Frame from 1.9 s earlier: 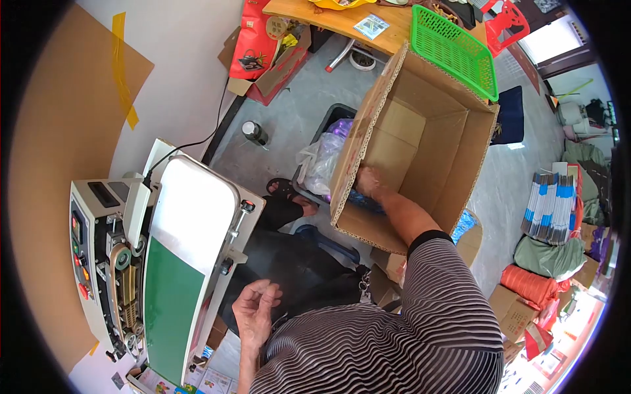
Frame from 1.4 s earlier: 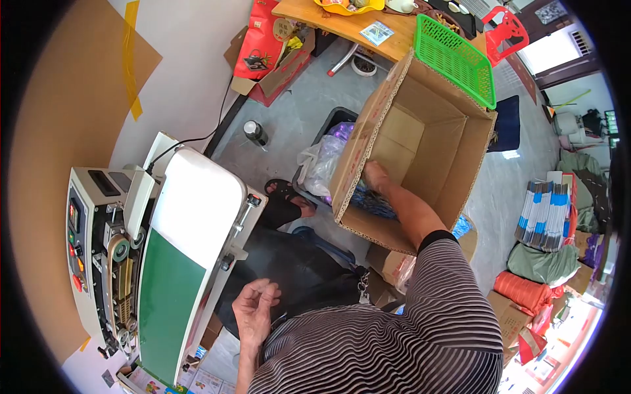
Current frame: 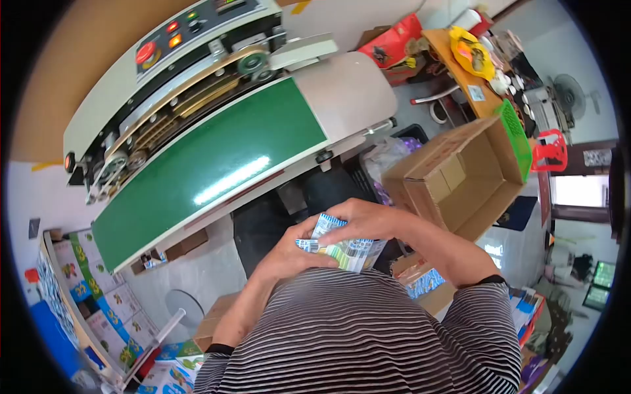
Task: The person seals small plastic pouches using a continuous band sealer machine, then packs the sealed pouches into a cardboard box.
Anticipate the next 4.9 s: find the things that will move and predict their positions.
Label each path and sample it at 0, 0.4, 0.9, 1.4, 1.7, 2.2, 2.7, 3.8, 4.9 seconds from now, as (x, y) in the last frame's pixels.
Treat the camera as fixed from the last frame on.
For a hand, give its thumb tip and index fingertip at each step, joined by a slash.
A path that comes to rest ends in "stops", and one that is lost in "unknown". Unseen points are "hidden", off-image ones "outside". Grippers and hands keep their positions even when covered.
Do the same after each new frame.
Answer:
bunch of blue-edged plastic pouches: (340, 246) (329, 247) (306, 231) (245, 221) (245, 214) (253, 188) (269, 189) (290, 246) (290, 232)
small pouch of multicolored sticks: hidden hidden (370, 231) (306, 75) (289, 78) (187, 123) (187, 123) hidden hidden
left hand: (338, 267)/(340, 222) (332, 263)/(333, 244) (310, 248)/(309, 227) (256, 239)/(249, 222) (253, 232)/(248, 214) (263, 205)/(255, 186) (257, 215)/(251, 192) (272, 254)/(261, 223) (297, 264)/(300, 227)
right hand: (329, 240)/(325, 234) (391, 203)/(354, 224) (369, 239)/(361, 230) (311, 82)/(305, 82) (289, 76)/(285, 79) (291, 135)/(281, 114) (287, 188)/(281, 169) (298, 256)/(292, 229) (297, 252)/(287, 204)

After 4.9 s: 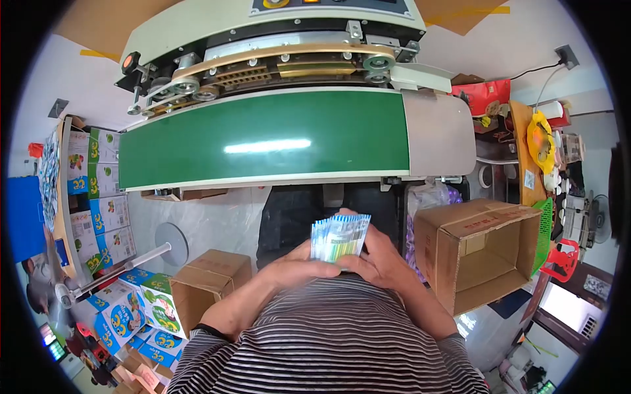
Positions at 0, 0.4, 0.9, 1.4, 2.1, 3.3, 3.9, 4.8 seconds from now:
bunch of blue-edged plastic pouches: (339, 239) (312, 175) (314, 124) (320, 116) (327, 110) (334, 106) hidden hidden
small pouch of green sticks: hidden (352, 180) (426, 104) (388, 86) (199, 96) hidden hidden hidden
small pouch of orange sticks: hidden hidden hidden hidden (411, 94) (155, 105) hidden hidden
small pouch of yellow sticks: hidden hidden hidden hidden hidden (370, 83) (207, 96) hidden
small pouch of yellow sticks: hidden hidden hidden hidden hidden hidden (410, 95) (203, 97)
small pouch of yellow sticks: hidden hidden hidden hidden hidden hidden (346, 101) (412, 94)
left hand: (334, 273)/(348, 238) (338, 197)/(335, 166) (339, 137)/(336, 119) (338, 125)/(333, 111) (349, 120)/(348, 107) (354, 112)/(350, 106) (344, 107)/(358, 108) (379, 138)/(375, 144)
right hand: (339, 262)/(347, 212) (352, 201)/(344, 180) (425, 112)/(417, 108) (397, 90)/(392, 90) (413, 102)/(403, 107) (402, 94)/(396, 96) (412, 103)/(401, 106) (415, 97)/(401, 102)

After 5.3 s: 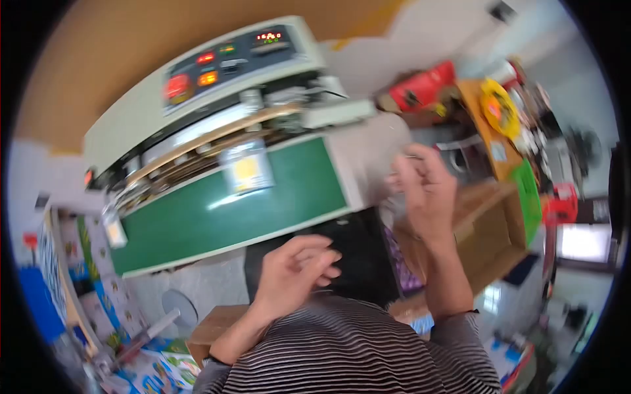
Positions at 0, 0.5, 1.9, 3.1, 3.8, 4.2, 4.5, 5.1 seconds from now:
bunch of blue-edged plastic pouches: hidden hidden hidden hidden (448, 314) (326, 311) (299, 282) (249, 260)
left hand: (325, 254)/(330, 243) (377, 268)/(374, 263) (370, 269)/(365, 264) (365, 270)/(361, 265) (440, 322)/(470, 267) (334, 337)/(334, 308) (325, 314)/(310, 277) (271, 279)/(268, 240)
right hand: (403, 162)/(402, 156) (437, 248)/(441, 246) (395, 229)/(397, 222) (424, 239)/(423, 236) (468, 303)/(461, 293) (341, 308)/(331, 294) (322, 288)/(317, 278) (316, 216)/(316, 205)

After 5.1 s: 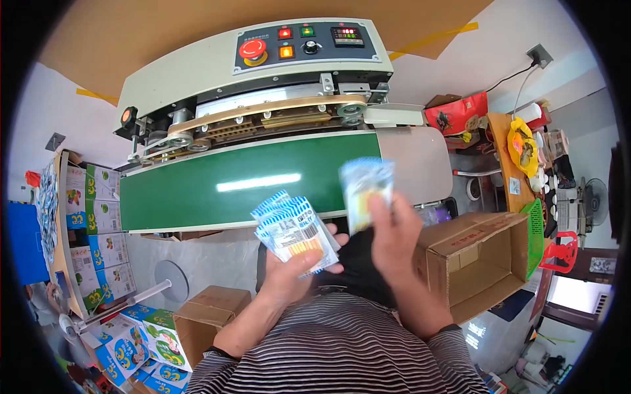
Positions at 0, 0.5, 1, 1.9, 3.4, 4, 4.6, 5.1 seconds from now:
bunch of blue-edged plastic pouches: (294, 232) (278, 201) (287, 179) (292, 175) (299, 163) (305, 166) (309, 163) (311, 160)
small pouch of multicolored sticks: (367, 193) (377, 138) (305, 137) (305, 137) hidden hidden hidden hidden
small pouch of orange sticks: hidden hidden hidden (377, 136) (133, 170) hidden hidden hidden
small pouch of multicolored sticks: hidden hidden hidden hidden (349, 138) (213, 152) (213, 152) hidden
small pouch of multicolored sticks: hidden hidden hidden hidden hidden (392, 144) (296, 127) (296, 127)
left hand: (316, 254)/(315, 217) (288, 217)/(297, 187) (313, 200)/(307, 172) (314, 189)/(309, 170) (318, 178)/(313, 159) (328, 178)/(330, 159) (335, 179)/(328, 162) (327, 173)/(327, 159)
right hand: (371, 200)/(371, 191) (380, 145)/(374, 141) (364, 148)/(360, 140) (385, 138)/(380, 139) (365, 135)/(367, 133) (391, 149)/(383, 146) (369, 151)/(360, 147) (394, 145)/(385, 149)

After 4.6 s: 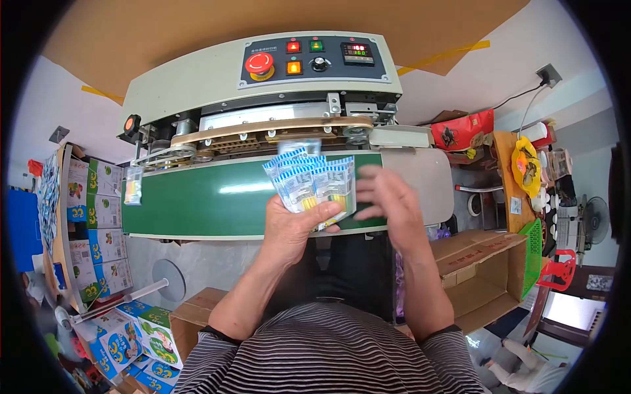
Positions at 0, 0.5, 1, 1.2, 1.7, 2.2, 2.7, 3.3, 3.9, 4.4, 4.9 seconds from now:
bunch of blue-edged plastic pouches: (312, 186) (313, 184) (313, 181) (318, 179) (309, 177) (318, 178) (312, 172) hidden hidden hidden hidden
small pouch of yellow sticks: hidden (389, 164) (301, 146) (301, 146) (301, 146) hidden hidden hidden hidden hidden hidden
small pouch of yellow sticks: hidden hidden (343, 185) (372, 183) (364, 156) (244, 168) (244, 168) hidden hidden hidden hidden
small pouch of yellow sticks: hidden hidden hidden hidden hidden (385, 170) (303, 169) (204, 172) (204, 172) hidden hidden
small pouch of yellow sticks: hidden hidden hidden hidden hidden hidden (332, 172) (382, 164) (255, 168) (255, 168) hidden
small pouch of orange sticks: hidden hidden hidden hidden hidden hidden hidden (315, 173) (380, 180) (343, 162) (257, 182)
left hand: (336, 204)/(331, 186) (329, 198)/(330, 182) (334, 197)/(329, 180) (342, 198)/(341, 183) (330, 189)/(325, 175) (336, 194)/(337, 179) (327, 185)/(323, 173) (325, 184)/(338, 183) (373, 223)/(375, 217) (361, 227)/(365, 225) (367, 293)/(370, 287)
right hand: (372, 177)/(363, 171) (397, 170)/(388, 172) (367, 182)/(360, 178) (378, 188)/(368, 184) (371, 158)/(368, 158) (388, 181)/(377, 175) (376, 161)/(370, 162) (386, 162)/(376, 169) (381, 183)/(369, 180) (369, 156)/(366, 158) (474, 293)/(478, 290)

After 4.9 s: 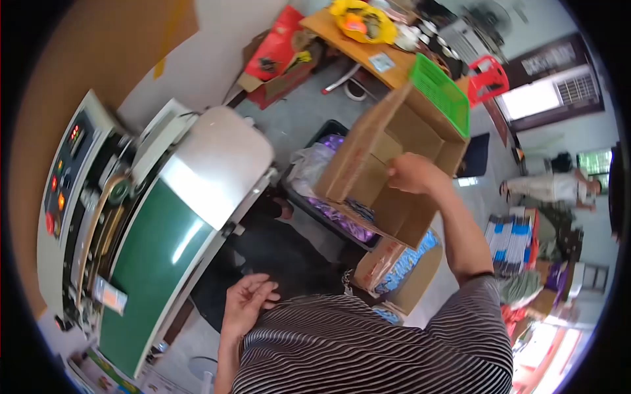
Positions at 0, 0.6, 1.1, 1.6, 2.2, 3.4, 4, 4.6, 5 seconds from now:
bunch of blue-edged plastic pouches: hidden hidden hidden (355, 200) (368, 196) (223, 338) (196, 327) (175, 326) (152, 323)
small pouch of multicolored sticks: hidden hidden hidden hidden hidden hidden hidden (180, 297) (151, 217)
left hand: (268, 286)/(269, 277) (275, 263)/(273, 259) (279, 263)/(277, 258) (277, 269)/(274, 262) (276, 269)/(275, 262) (239, 339)/(226, 328) (218, 335)/(200, 324) (190, 327)/(174, 317) (165, 329)/(147, 319)
right hand: (393, 184)/(397, 177) (366, 217)/(358, 205) (365, 210)/(366, 205) (361, 205)/(355, 193) (372, 197)/(366, 189) (247, 345)/(222, 321) (210, 318)/(195, 305) (193, 305)/(183, 289) (161, 227)/(160, 214)

